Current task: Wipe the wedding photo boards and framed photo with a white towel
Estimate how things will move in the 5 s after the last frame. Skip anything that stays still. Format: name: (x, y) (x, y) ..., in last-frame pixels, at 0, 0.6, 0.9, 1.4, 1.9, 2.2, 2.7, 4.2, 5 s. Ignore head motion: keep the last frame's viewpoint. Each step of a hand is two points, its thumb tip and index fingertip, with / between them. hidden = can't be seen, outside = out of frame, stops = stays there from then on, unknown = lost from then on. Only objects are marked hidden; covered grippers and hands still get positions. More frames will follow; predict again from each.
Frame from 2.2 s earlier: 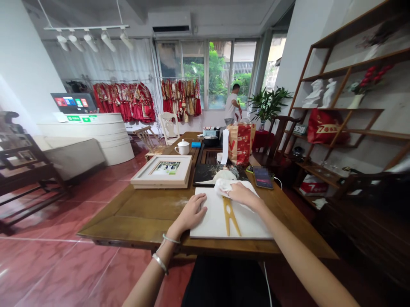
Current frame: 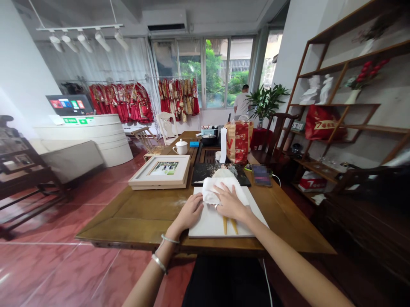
white towel: (223, 191) (240, 212) (247, 191) (267, 233) (247, 191) (258, 213) (250, 203) (226, 198) (229, 217)
right hand: (215, 206)/(209, 192) (246, 235)/(223, 210) (245, 208)/(232, 192) (276, 261)/(242, 232) (243, 202)/(235, 188) (262, 236)/(237, 211) (245, 215)/(234, 201) (223, 217)/(210, 199) (222, 237)/(211, 213)

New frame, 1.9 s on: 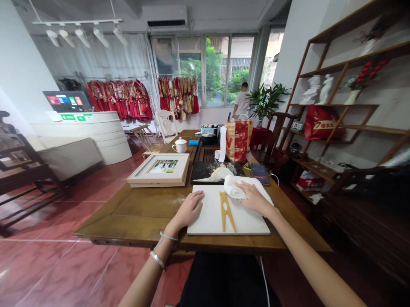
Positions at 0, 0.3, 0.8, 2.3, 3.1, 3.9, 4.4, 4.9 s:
white towel: (246, 189) (256, 211) (249, 201) (225, 196) (228, 214) (218, 185) (212, 181) (229, 187)
right hand: (242, 200)/(234, 187) (261, 234)/(237, 209) (244, 213)/(233, 199) (222, 215)/(209, 197) (221, 234)/(210, 211) (208, 183)/(213, 186) (201, 181)/(207, 181) (220, 199)/(213, 186)

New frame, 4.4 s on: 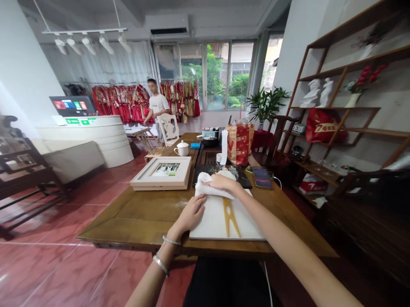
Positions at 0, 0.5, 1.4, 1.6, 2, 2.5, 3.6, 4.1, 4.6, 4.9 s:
white towel: (215, 184) (232, 191) (228, 193) (227, 193) (239, 232) (240, 193) (242, 193) (256, 231) (248, 195) (243, 197)
right hand: (204, 184)/(210, 184) (223, 203)/(216, 190) (225, 207)/(213, 191) (223, 207)/(209, 192) (247, 261)/(214, 230) (233, 205)/(222, 190) (238, 205)/(226, 191) (265, 260)/(231, 227) (245, 211)/(230, 193) (240, 215)/(224, 195)

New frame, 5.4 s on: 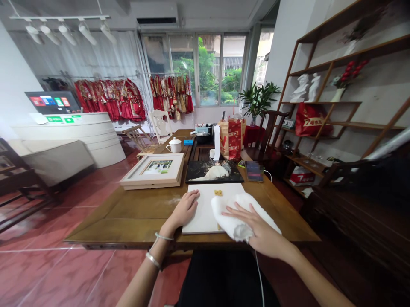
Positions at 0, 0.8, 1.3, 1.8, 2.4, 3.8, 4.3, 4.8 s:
white towel: (242, 216) (235, 226) (233, 186) (233, 224) (224, 187) (219, 229) (217, 189) (202, 183)
right hand: (252, 238)/(223, 213) (244, 251)/(213, 220) (224, 198)/(216, 184) (243, 250)/(212, 222) (216, 197)/(209, 184) (226, 260)/(197, 233) (210, 189)/(212, 189) (188, 179)/(197, 181)

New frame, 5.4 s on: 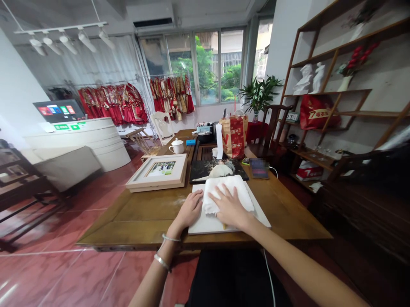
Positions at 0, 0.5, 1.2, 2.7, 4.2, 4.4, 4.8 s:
white towel: (227, 195) (235, 209) (240, 224) (246, 188) (258, 208) (246, 190) (224, 193)
right hand: (218, 215)/(208, 196) (239, 227)/(217, 203) (248, 248)/(218, 226) (243, 204)/(228, 188) (260, 228)/(235, 206) (239, 204)/(229, 189) (214, 211)/(206, 193)

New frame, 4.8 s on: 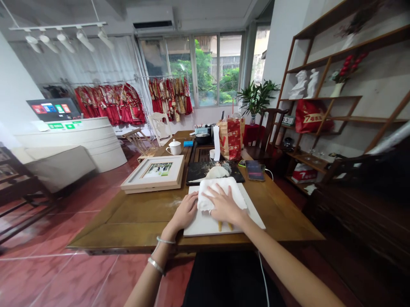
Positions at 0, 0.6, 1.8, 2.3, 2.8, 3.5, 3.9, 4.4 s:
white towel: (220, 194) (240, 196) (222, 187) (215, 183) (227, 190) (236, 195) (230, 193) (241, 225)
right hand: (211, 212)/(203, 195) (229, 207)/(222, 193) (210, 184)/(214, 187) (202, 179)/(209, 181) (216, 205)/(206, 190) (229, 210)/(218, 191) (224, 211)/(210, 193) (249, 252)/(216, 222)

